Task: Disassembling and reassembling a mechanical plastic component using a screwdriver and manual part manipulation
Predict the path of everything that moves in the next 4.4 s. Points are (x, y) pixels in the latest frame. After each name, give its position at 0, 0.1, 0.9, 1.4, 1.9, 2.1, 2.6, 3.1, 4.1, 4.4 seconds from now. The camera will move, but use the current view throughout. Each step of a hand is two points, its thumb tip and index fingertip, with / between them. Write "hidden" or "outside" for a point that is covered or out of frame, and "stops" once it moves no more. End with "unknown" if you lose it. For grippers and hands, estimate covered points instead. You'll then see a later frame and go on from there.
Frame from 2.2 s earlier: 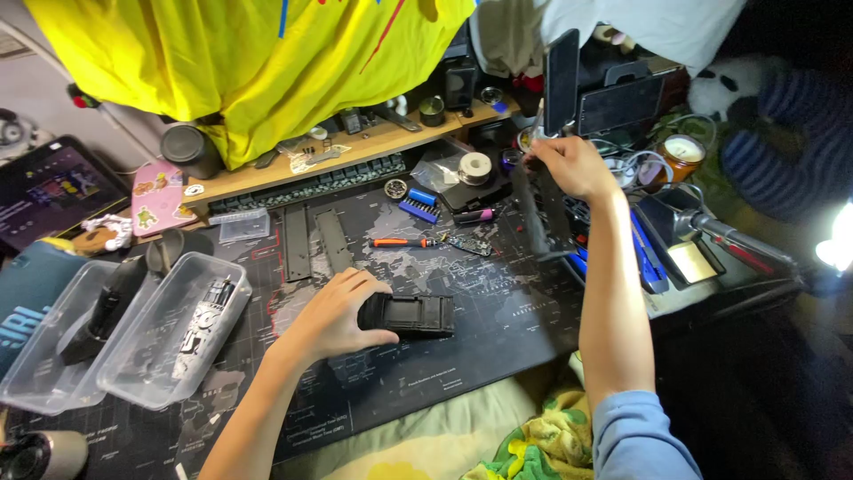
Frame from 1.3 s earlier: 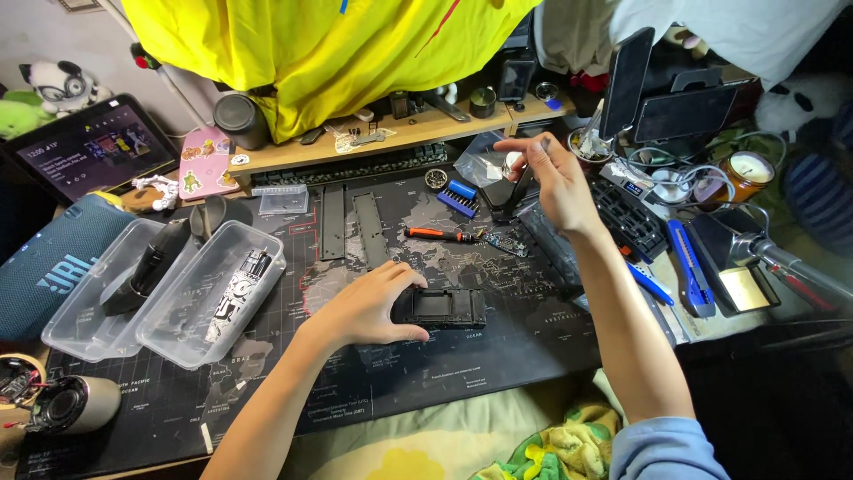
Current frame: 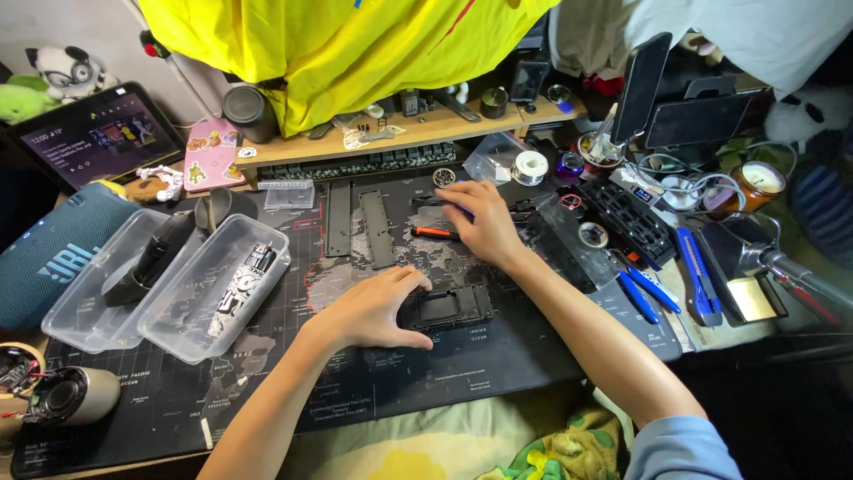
black plastic speaker housing: (446, 308) (447, 307) (425, 278) (377, 270) (384, 281) (380, 279) (377, 272) (377, 270) (364, 258) (372, 274)
orange and black screwdriver: (440, 233) (440, 233) (469, 186) (451, 214) (432, 228) (436, 228) (435, 229) (441, 226) (439, 239) (438, 239)
left hand: (428, 350)/(425, 292) (428, 345)/(426, 293) (419, 304)/(406, 235) (354, 229)/(377, 210) (366, 237)/(389, 217) (372, 242)/(384, 215) (375, 240)/(378, 210) (378, 246)/(375, 210) (386, 259)/(367, 206) (394, 266)/(394, 233)
right hand: (444, 208)/(437, 195) (441, 212)/(433, 199) (472, 191)/(494, 139) (455, 221)/(489, 206) (435, 234)/(469, 234) (438, 234)/(471, 234) (438, 235)/(471, 233) (444, 230)/(475, 227) (441, 237)/(438, 238) (442, 236)/(441, 238)

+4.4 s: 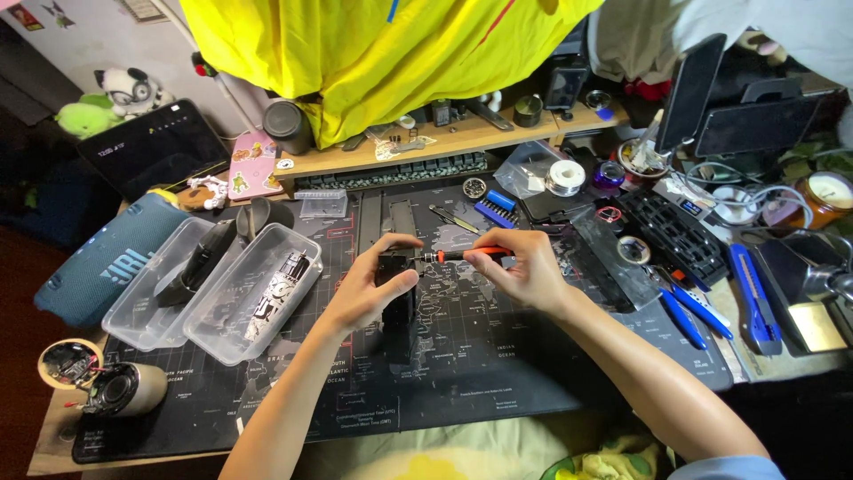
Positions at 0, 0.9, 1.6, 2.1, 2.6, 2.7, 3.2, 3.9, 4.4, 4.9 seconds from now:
black plastic speaker housing: (397, 287) (382, 282) (384, 269) (386, 312) (387, 298) (387, 298) (383, 302) (369, 304) stops
orange and black screwdriver: (464, 255) (452, 267) (447, 267) (461, 257) (452, 256) (450, 254) (450, 257) (437, 269) stops
left hand: (419, 280)/(421, 246) (401, 282)/(404, 254) (399, 285)/(393, 227) (411, 261)/(419, 250) (394, 245)/(409, 246) (395, 245)/(408, 244) (393, 250)/(403, 249) (387, 248)/(394, 254) stops
right hand: (468, 251)/(467, 253) (457, 264)/(460, 281) (460, 252)/(459, 275) (464, 253)/(466, 263) (456, 263)/(454, 251) (461, 261)/(460, 254) (454, 262)/(453, 257) (445, 258)/(451, 283) stops

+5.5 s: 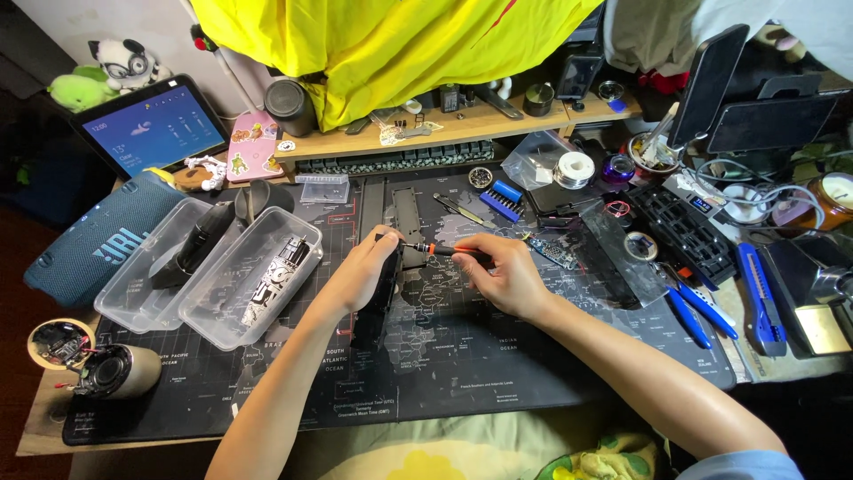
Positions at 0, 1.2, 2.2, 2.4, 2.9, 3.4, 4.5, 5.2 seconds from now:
left hand: (390, 234)/(401, 242) (396, 235)/(407, 244) (412, 254)/(404, 226) (410, 254)/(402, 232) (407, 257)/(402, 237) stops

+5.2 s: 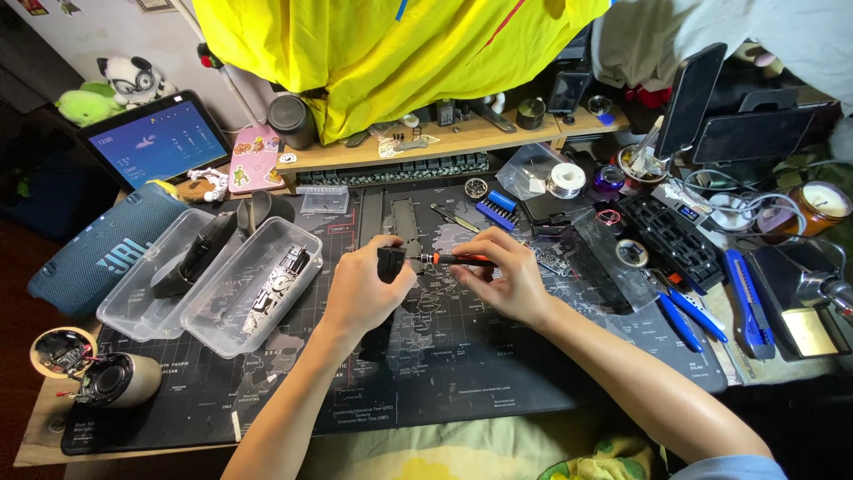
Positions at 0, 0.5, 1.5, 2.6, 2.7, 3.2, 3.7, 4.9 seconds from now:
black plastic speaker housing: (385, 296) (384, 300) (383, 302) (385, 302) (384, 302) (386, 302) (385, 302) (402, 307)
orange and black screwdriver: (454, 259) (455, 258) (448, 256) (446, 255) (446, 256) (452, 253) (450, 254) (455, 229)
left hand: (410, 268)/(404, 249) (392, 251)/(407, 243) (388, 243)/(413, 252) (393, 243)/(416, 245) (393, 243)/(416, 244) (395, 245)/(420, 247) (401, 248)/(427, 251) (420, 253)/(428, 248)
right hand: (452, 268)/(451, 254) (455, 259)/(453, 253) (444, 262)/(446, 247) (456, 250)/(457, 262) (452, 252)/(457, 263) (451, 258)/(454, 248) (452, 259)/(450, 248) (442, 268)/(439, 255)

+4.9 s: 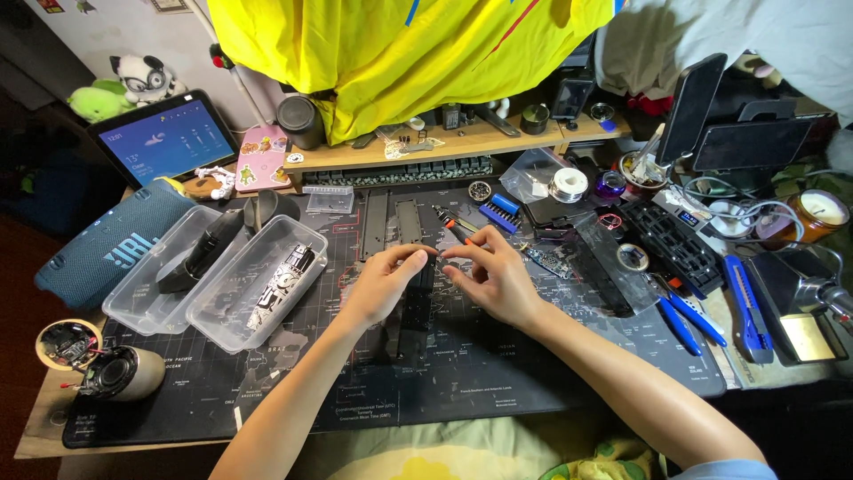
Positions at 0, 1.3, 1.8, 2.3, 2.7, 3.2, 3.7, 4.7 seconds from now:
black plastic speaker housing: (407, 307) (311, 235) (284, 229) (283, 234) (292, 235) (302, 239) (369, 287) (437, 327)
orange and black screwdriver: (462, 229) (451, 233) (402, 228) (422, 269) (427, 240) (456, 230) (463, 252) (463, 252)
small round speaker driver with screws: (478, 191) (478, 191) (478, 191) (478, 191) (478, 191) (478, 191) (478, 191) (459, 251)
left hand: (426, 254)/(433, 249) (264, 189)/(272, 179) (216, 205)/(258, 185) (214, 208)/(274, 186) (222, 211)/(279, 194) (228, 210)/(297, 201) (363, 253)/(391, 240) (458, 291)/(453, 284)
right hand: (447, 269)/(444, 256) (451, 265)/(450, 261) (410, 251)/(410, 246) (427, 298)/(425, 289) (425, 265)/(431, 261) (452, 255)/(457, 252) (473, 203)/(477, 181) (451, 274)/(466, 229)

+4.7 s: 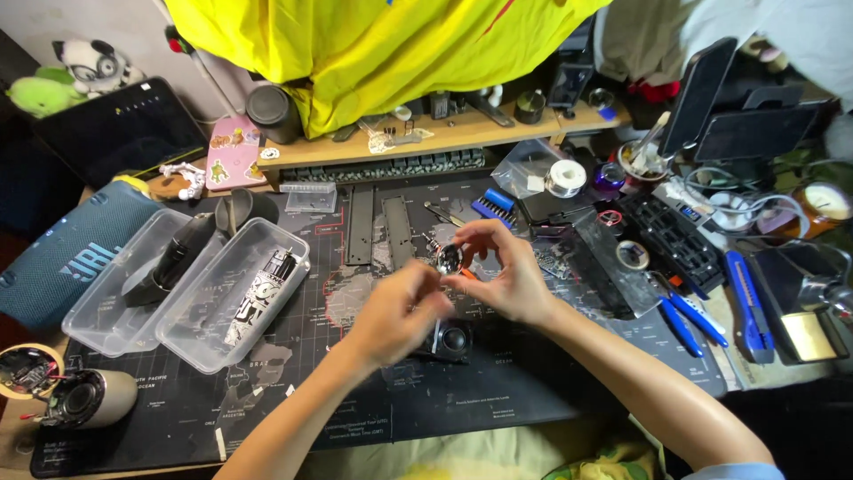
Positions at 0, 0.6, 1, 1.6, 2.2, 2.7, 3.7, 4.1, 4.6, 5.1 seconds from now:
small round speaker driver with screws: (450, 257) (441, 279) (438, 280) (444, 280) (439, 284) (446, 291) (439, 298) (437, 290) (408, 257) (357, 224)
left hand: (450, 301)/(444, 291) (430, 281)/(439, 256) (435, 288)/(435, 264) (436, 291)/(439, 264) (431, 300)/(434, 264) (447, 307)/(446, 275) (440, 315)/(443, 281) (434, 308)/(441, 277) (410, 275)/(406, 238) (346, 236)/(349, 208)
right hand: (442, 284)/(458, 235) (444, 294)/(461, 273) (443, 294)/(449, 275) (463, 267)/(459, 267) (462, 277)/(464, 273) (461, 278)/(456, 277) (454, 298)/(450, 279) (459, 299)/(466, 291) (449, 313)/(459, 306) (447, 272)/(443, 271)

